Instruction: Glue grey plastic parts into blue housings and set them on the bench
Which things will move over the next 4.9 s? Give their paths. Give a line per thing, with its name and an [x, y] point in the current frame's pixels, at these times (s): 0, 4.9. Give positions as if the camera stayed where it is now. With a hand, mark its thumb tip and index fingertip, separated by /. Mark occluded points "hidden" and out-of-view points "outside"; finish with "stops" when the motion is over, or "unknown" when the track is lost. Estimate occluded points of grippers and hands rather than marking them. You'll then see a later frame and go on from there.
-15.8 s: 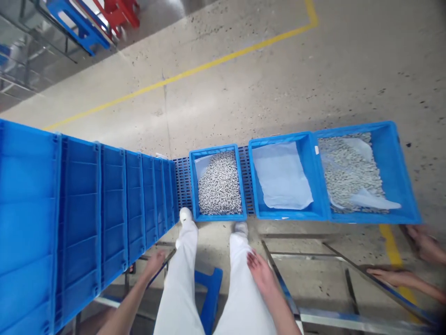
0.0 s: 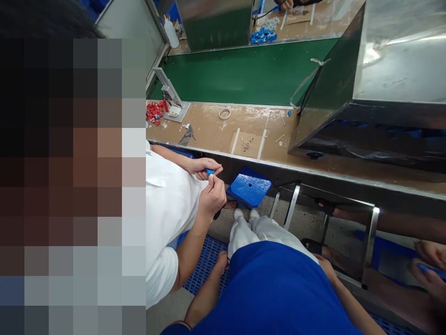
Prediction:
right hand: [309, 255]/[308, 258] [304, 229]/[307, 233]

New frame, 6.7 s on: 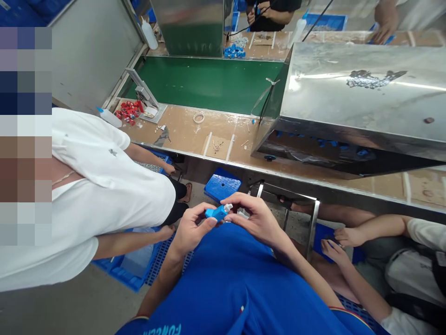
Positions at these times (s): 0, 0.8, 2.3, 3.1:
blue housing with grey insert: [218, 213] [239, 201] [237, 216] [240, 222]
left hand: [217, 217]/[219, 214] [249, 206]/[257, 194] [259, 207]/[258, 209] [269, 215]/[264, 216]
right hand: [223, 215]/[219, 206] [260, 205]/[258, 202] [258, 207]/[264, 220] [265, 214]/[265, 224]

